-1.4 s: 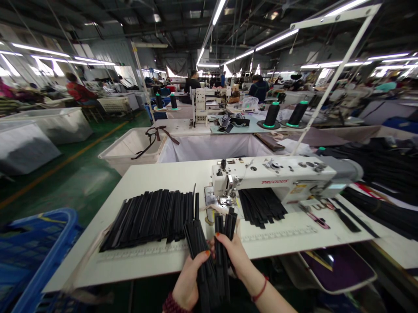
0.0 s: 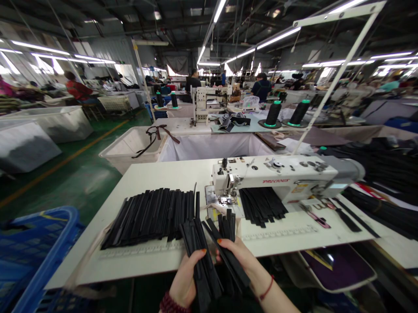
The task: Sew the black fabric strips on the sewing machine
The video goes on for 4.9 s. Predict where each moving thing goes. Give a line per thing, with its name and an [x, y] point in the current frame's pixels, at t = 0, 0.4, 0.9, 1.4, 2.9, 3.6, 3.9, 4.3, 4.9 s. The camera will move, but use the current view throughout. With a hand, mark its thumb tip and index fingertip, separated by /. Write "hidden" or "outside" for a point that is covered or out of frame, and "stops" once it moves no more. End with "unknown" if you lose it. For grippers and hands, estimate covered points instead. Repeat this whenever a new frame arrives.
bundle of black fabric strips: [198, 256] [202, 254] [199, 257] [202, 259] [206, 255] [206, 259] [211, 258] [204, 259] [203, 261]
handful of black fabric strips: [227, 247] [226, 247] [235, 248] [260, 204] [263, 204] stops
handful of black fabric strips: hidden hidden hidden hidden [235, 242] [231, 248] [221, 241] [220, 250] [223, 247]
left hand: [207, 249]/[208, 246] [213, 249]/[211, 238] [208, 249]/[205, 246] [209, 251]/[209, 247] [218, 252]/[213, 246] [217, 252]/[215, 249] [220, 258]/[217, 251] [216, 252]/[217, 246] [210, 249]/[213, 249]
right hand: [217, 239]/[218, 241] [211, 244]/[211, 238] [222, 240]/[224, 242] [242, 194]/[246, 190] [224, 229]/[224, 233] [224, 228]/[221, 233] [208, 249]/[210, 247] [212, 242]/[212, 240] [207, 244]/[208, 242]

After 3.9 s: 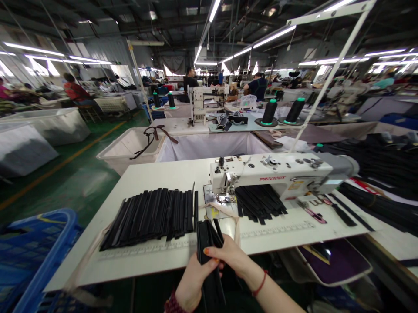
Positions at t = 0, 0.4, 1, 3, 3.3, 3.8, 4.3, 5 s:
bundle of black fabric strips: [209, 256] [202, 257] [202, 259] hidden [177, 237] hidden hidden hidden
thick bundle of black fabric strips: [180, 213] [180, 213] [180, 213] [180, 213] [180, 213] [180, 213] [180, 213] [194, 217]
handful of black fabric strips: [219, 239] [218, 248] [221, 245] [259, 198] [260, 202] stops
left hand: [218, 256]/[216, 249] [214, 249]/[215, 244] [208, 247]/[212, 247] unknown
right hand: [206, 248]/[208, 246] [210, 240]/[211, 239] [205, 242]/[207, 240] [240, 189]/[244, 185] [242, 194]/[246, 188] [195, 209]/[193, 205] [183, 196]/[185, 197] [206, 218]/[202, 204]

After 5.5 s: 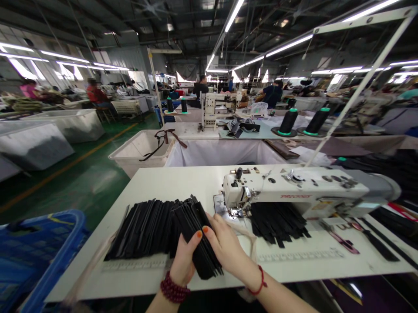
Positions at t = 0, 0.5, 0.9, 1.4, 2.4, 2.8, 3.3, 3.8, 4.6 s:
thick bundle of black fabric strips: [198, 237] [215, 287] [213, 291] [218, 292] [219, 286] [218, 285] [213, 284] [216, 280] [214, 277]
handful of black fabric strips: hidden hidden [237, 273] [241, 278] [240, 270] [243, 271] [244, 268] [239, 267] [237, 265]
left hand: [199, 231]/[196, 221] [208, 276]/[220, 275] [208, 282]/[228, 287] [210, 285]/[221, 276] [207, 277]/[226, 280] [205, 276]/[224, 281] [198, 274]/[218, 268] [200, 269]/[219, 265] [200, 265]/[218, 263]
right hand: [205, 228]/[200, 216] [226, 279]/[225, 277] [231, 280]/[231, 279] [227, 292]/[235, 287] [223, 275]/[222, 260] [226, 268]/[221, 260] [228, 257]/[227, 252] [220, 265]/[220, 254] [215, 268]/[214, 252]

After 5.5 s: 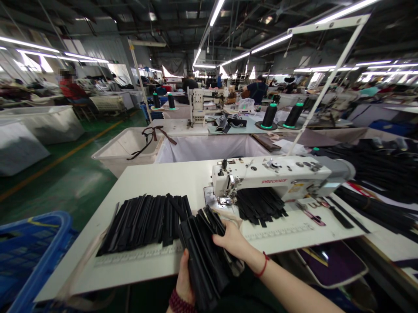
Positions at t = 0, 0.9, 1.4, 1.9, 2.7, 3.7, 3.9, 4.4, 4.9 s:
thick bundle of black fabric strips: [204, 257] hidden hidden [265, 253] [241, 262] [239, 262] [238, 262] [230, 263] [232, 263]
handful of black fabric strips: [223, 241] outside hidden hidden hidden hidden hidden hidden hidden
handful of black fabric strips: hidden hidden hidden hidden hidden hidden hidden [256, 248] [248, 246]
right hand: [214, 239]/[212, 234] outside unknown

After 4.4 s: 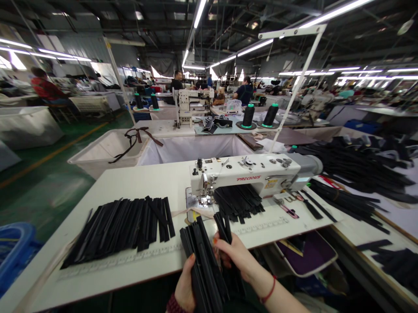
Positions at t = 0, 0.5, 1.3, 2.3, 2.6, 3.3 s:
handful of black fabric strips: [227, 246] [220, 244] [226, 245] [223, 245] [217, 247] [214, 251]
left hand: [196, 252]/[211, 251] [199, 254]/[205, 253] [196, 252]/[205, 249] [200, 252]/[206, 248] [201, 253]/[207, 252] [203, 252]/[204, 243]
right hand: [213, 242]/[214, 240] [206, 250]/[206, 244] [215, 236]/[215, 236] [214, 239]/[212, 243] [205, 255]/[207, 245] [210, 259]/[211, 254]

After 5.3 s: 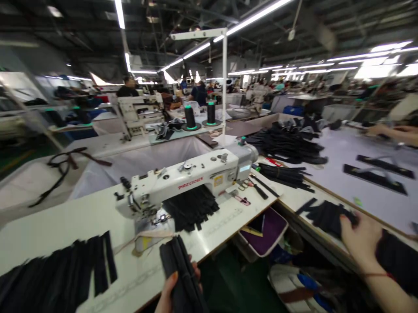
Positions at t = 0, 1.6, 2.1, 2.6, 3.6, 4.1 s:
thick bundle of black fabric strips: [182, 275] outside outside outside outside outside
handful of black fabric strips: hidden [181, 261] [194, 243] [149, 283] [154, 289] [159, 294]
left hand: [181, 274]/[184, 262] [137, 301]/[143, 287] [138, 301]/[146, 282] [134, 304]/[140, 284] [139, 309]/[148, 284] [145, 311]/[149, 297]
right hand: [339, 215]/[344, 211] [170, 247]/[172, 258] [178, 241]/[186, 236] [126, 298]/[134, 286] [126, 309]/[136, 286] [136, 297]/[147, 298]

